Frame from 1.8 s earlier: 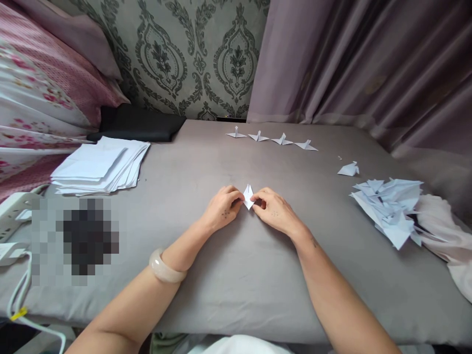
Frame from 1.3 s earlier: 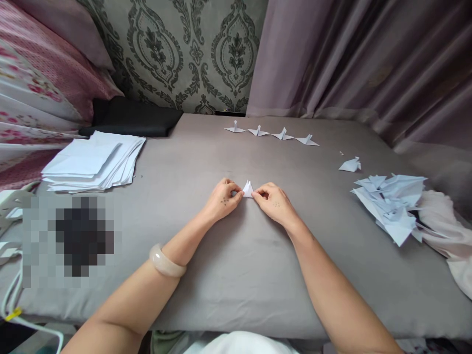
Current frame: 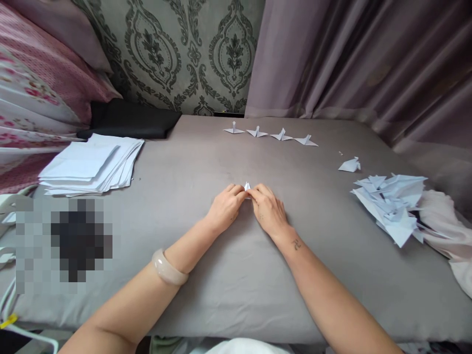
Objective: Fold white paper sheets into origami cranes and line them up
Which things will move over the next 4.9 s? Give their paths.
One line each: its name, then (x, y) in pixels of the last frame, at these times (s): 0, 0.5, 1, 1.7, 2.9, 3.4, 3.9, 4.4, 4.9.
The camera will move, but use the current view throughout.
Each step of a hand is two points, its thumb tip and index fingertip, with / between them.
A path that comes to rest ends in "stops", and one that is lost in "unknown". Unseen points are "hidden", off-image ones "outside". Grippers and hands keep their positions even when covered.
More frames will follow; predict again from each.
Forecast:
white paper crane: (248, 188) (247, 191) (247, 192) (246, 199) stops
left hand: (239, 200)/(250, 199) (231, 206)/(248, 201) (231, 195)/(240, 194) (239, 204)/(242, 201) (242, 202)/(244, 191) (246, 197)/(245, 198) stops
right hand: (251, 195)/(244, 196) (259, 205)/(246, 202) (262, 198)/(252, 194) (250, 202)/(253, 202) (261, 199)/(255, 191) (255, 200)/(249, 197) (255, 199)/(250, 196) (246, 190)/(247, 196) (248, 192)/(249, 197)

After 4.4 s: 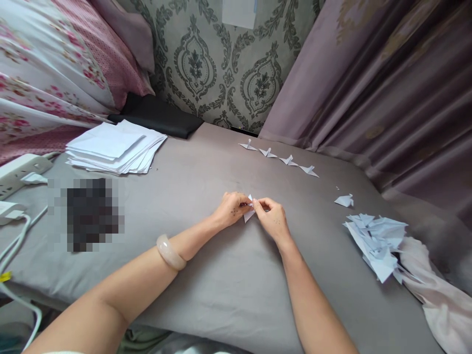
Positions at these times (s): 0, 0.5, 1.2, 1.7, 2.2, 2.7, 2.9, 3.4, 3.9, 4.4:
white paper crane: (250, 208) (250, 210) (252, 210) (253, 211) (245, 201) (242, 203) (243, 204) (246, 204) stops
left hand: (252, 206)/(251, 211) (253, 206)/(253, 209) (254, 207)/(254, 210) (254, 208)/(254, 212) (246, 197)/(247, 201) (232, 196)/(245, 195) (236, 199)/(238, 197) (242, 205)/(242, 196) (246, 204)/(247, 201) (246, 204)/(248, 202)
right hand: (255, 201)/(253, 207) (256, 203)/(255, 208) (258, 205)/(260, 211) (258, 207)/(263, 212) (260, 203)/(263, 209) (259, 204)/(262, 209) (260, 203)/(261, 209) (257, 209)/(254, 203) stops

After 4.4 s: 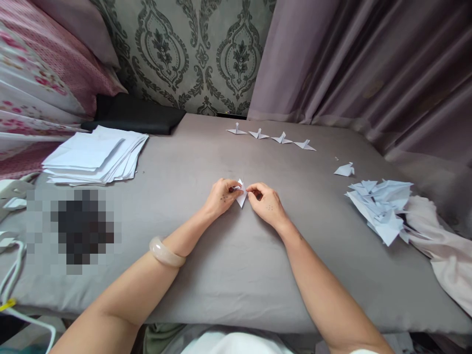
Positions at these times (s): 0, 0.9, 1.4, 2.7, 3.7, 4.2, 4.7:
left hand: (241, 191)/(243, 189) (241, 191)/(244, 196) (243, 192)/(246, 193) (244, 192)/(247, 194) (244, 192)/(249, 196) (247, 193)/(250, 197) (244, 190)/(246, 192)
right hand: (252, 193)/(246, 192) (243, 186)/(245, 194) (245, 188)/(245, 193) (246, 191)/(249, 195) (249, 193)/(255, 198) (252, 193)/(258, 197) (253, 192)/(247, 190)

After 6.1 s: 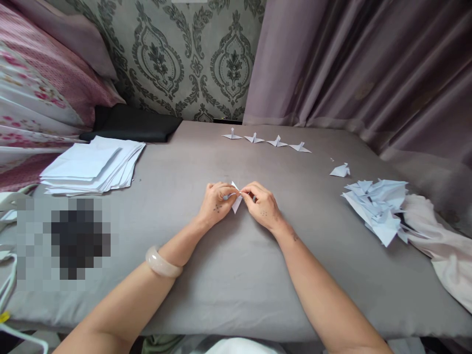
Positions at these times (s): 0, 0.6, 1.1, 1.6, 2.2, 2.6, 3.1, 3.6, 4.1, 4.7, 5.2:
white paper crane: (237, 199) (224, 190) (220, 178) (210, 143) (212, 131) stops
left hand: (237, 193)/(239, 196) (220, 193)/(220, 190) (213, 179)/(212, 182) (208, 145)/(205, 149) (211, 133)/(207, 137) (211, 132)/(205, 137) (191, 146)/(188, 148) (208, 137)/(206, 137) (211, 133)/(205, 132) (170, 167)/(166, 164) (212, 191)/(211, 187)
right hand: (244, 194)/(240, 195) (252, 191)/(249, 183) (252, 192)/(247, 187) (254, 192)/(246, 189) (253, 191)/(245, 189) (253, 192)/(244, 189) (253, 193)/(245, 190) (253, 192)/(245, 190) (252, 191)/(246, 190) (249, 191)/(246, 188) (256, 205)/(253, 204)

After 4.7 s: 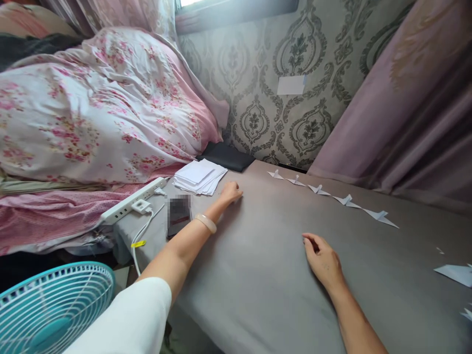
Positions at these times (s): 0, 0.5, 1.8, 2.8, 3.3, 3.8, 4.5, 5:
creased white origami paper: (457, 274) (457, 274) (464, 278) (297, 235) (297, 227) (301, 228) (302, 230) (296, 234)
left hand: (241, 192)/(238, 189) (270, 225)/(269, 221) (273, 220)/(265, 224) (296, 237)/(290, 236) (291, 229)/(289, 228) (299, 237)/(296, 234) (293, 227)/(289, 222) (303, 239)/(298, 242)
right hand: (307, 241)/(303, 237) (313, 259)/(309, 257) (462, 272)/outside (298, 242)/(300, 241) (305, 243)/(307, 244) (304, 237)/(302, 240) (321, 237)/(321, 243) (310, 242)/(310, 247)

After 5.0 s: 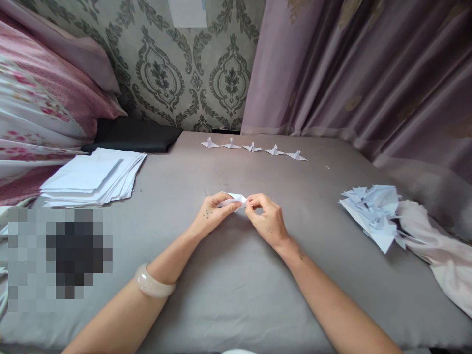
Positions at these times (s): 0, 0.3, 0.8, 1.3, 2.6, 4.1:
creased white origami paper: (236, 201) (240, 197) (243, 213) (239, 208) stops
left hand: (241, 203)/(239, 207) (233, 197)/(234, 199) (239, 212)/(238, 201) (232, 195)/(233, 199) (234, 207)/(241, 194) (232, 207)/(225, 217)
right hand: (248, 203)/(249, 208) (253, 195)/(258, 200) (250, 207)/(241, 210) (252, 196)/(249, 198) (245, 206)/(239, 192) (253, 207)/(253, 214)

